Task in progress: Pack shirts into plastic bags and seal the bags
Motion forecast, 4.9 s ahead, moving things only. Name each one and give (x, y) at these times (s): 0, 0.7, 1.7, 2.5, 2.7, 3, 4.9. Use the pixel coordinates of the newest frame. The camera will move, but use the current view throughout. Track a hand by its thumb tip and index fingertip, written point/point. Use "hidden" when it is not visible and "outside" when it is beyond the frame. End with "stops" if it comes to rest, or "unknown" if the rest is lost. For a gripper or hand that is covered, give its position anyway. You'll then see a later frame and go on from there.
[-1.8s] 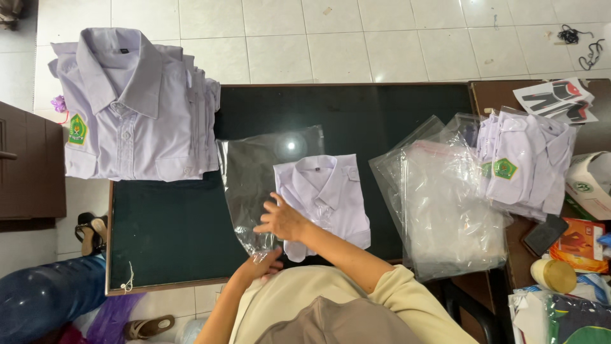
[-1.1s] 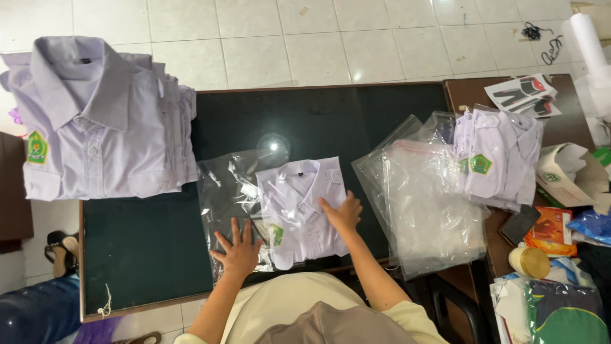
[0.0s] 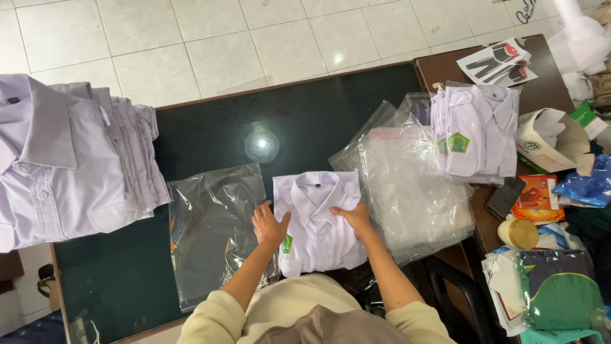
folded lavender shirt with green badge: (320, 223) (315, 224) (342, 219) (370, 236) (370, 249) (338, 262) (334, 216)
clear plastic bag: (218, 232) (218, 232) (236, 233) (264, 192) (268, 196) (272, 210) (351, 174)
left hand: (291, 220)/(271, 209) (309, 224)/(298, 220) (236, 304)/(243, 282) (272, 248)/(282, 228) (291, 241)/(294, 230) (304, 231)/(297, 222) (342, 230)/(308, 187)
right hand: (329, 214)/(347, 207) (300, 251)/(327, 207) (337, 222)/(343, 212) (374, 233)/(365, 235) (374, 254)/(368, 237) (342, 277)/(324, 252) (352, 221)/(335, 209)

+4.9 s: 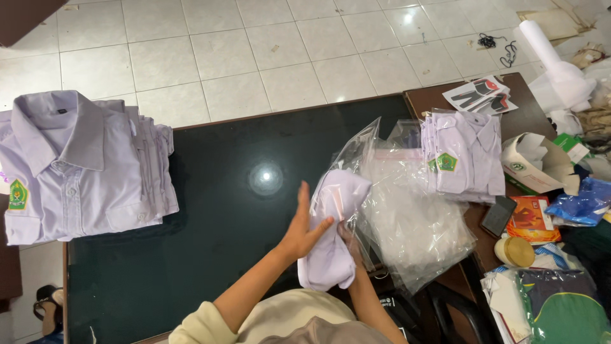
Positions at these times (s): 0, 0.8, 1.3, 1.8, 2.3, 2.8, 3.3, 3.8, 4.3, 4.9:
folded lavender shirt with green badge: (331, 229) (377, 209) (307, 217) (309, 227) (303, 233) (302, 232) (297, 228) (299, 227) (300, 219) (297, 217)
clear plastic bag: (346, 186) (383, 204) (308, 217) (309, 226) (302, 231) (301, 229) (297, 227) (299, 227) (300, 219) (297, 218)
left hand: (335, 228)/(305, 191) (349, 273)/(334, 228) (278, 237)/(290, 244) (302, 261)/(293, 267) (285, 260)/(288, 266) (289, 267)/(285, 270) (280, 262)/(275, 268) (286, 276)/(282, 265) stops
right hand: (349, 234)/(332, 221) (382, 226)/(356, 225) (303, 212)/(317, 209) (332, 233)/(331, 209) (274, 256)/(265, 238) (273, 264)/(265, 238) (265, 236)/(257, 218) (296, 280)/(294, 250) (300, 260)/(294, 241) (318, 265)/(289, 246)

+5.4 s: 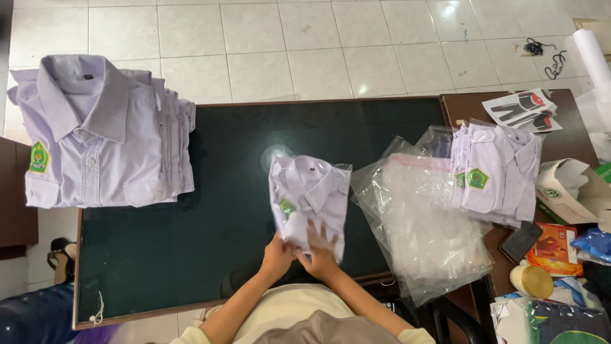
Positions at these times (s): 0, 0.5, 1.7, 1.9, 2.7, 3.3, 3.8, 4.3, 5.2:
folded lavender shirt with green badge: (310, 205) (272, 197) (277, 195) (277, 199) (277, 207) (285, 213) (286, 208) (283, 195) (284, 194)
clear plastic bag: (310, 205) (272, 197) (278, 196) (277, 201) (277, 210) (285, 214) (286, 209) (283, 195) (284, 193)
left hand: (297, 254)/(291, 238) (324, 260)/(331, 233) (290, 265)/(299, 239) (286, 271)/(294, 244) (250, 280)/(248, 283) (274, 292)/(268, 278) (272, 281)/(271, 278) (251, 262)/(253, 259) (256, 256)/(256, 255)
right hand: (297, 260)/(302, 236) (325, 239)/(327, 233) (340, 228)/(341, 231) (340, 238)/(339, 243) (330, 254)/(335, 255) (338, 245)/(346, 242) (341, 246)/(347, 247) (327, 247)/(336, 248) (328, 230)/(334, 232)

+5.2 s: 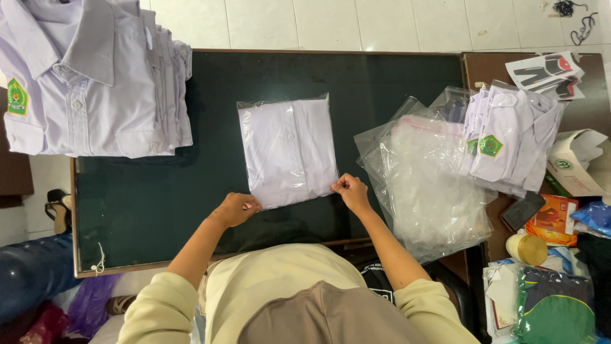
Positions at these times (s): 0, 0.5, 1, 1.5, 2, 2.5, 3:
folded lavender shirt with green badge: (288, 153) (288, 154) (292, 152) (295, 148) (290, 169) (274, 182) (271, 183)
clear plastic bag: (288, 152) (288, 153) (292, 151) (295, 147) (290, 168) (274, 181) (271, 182)
left hand: (259, 214)/(259, 213) (255, 208)/(255, 210) (254, 198)/(253, 200) (261, 200)/(256, 201) (281, 185)/(286, 191) (243, 208)/(227, 192) (269, 241)/(264, 212)
right hand: (333, 191)/(339, 194) (335, 192)/(340, 194) (332, 191)/(343, 183) (329, 187)/(329, 172) (278, 214)/(287, 211) (246, 217)/(246, 221) (285, 225)/(292, 193)

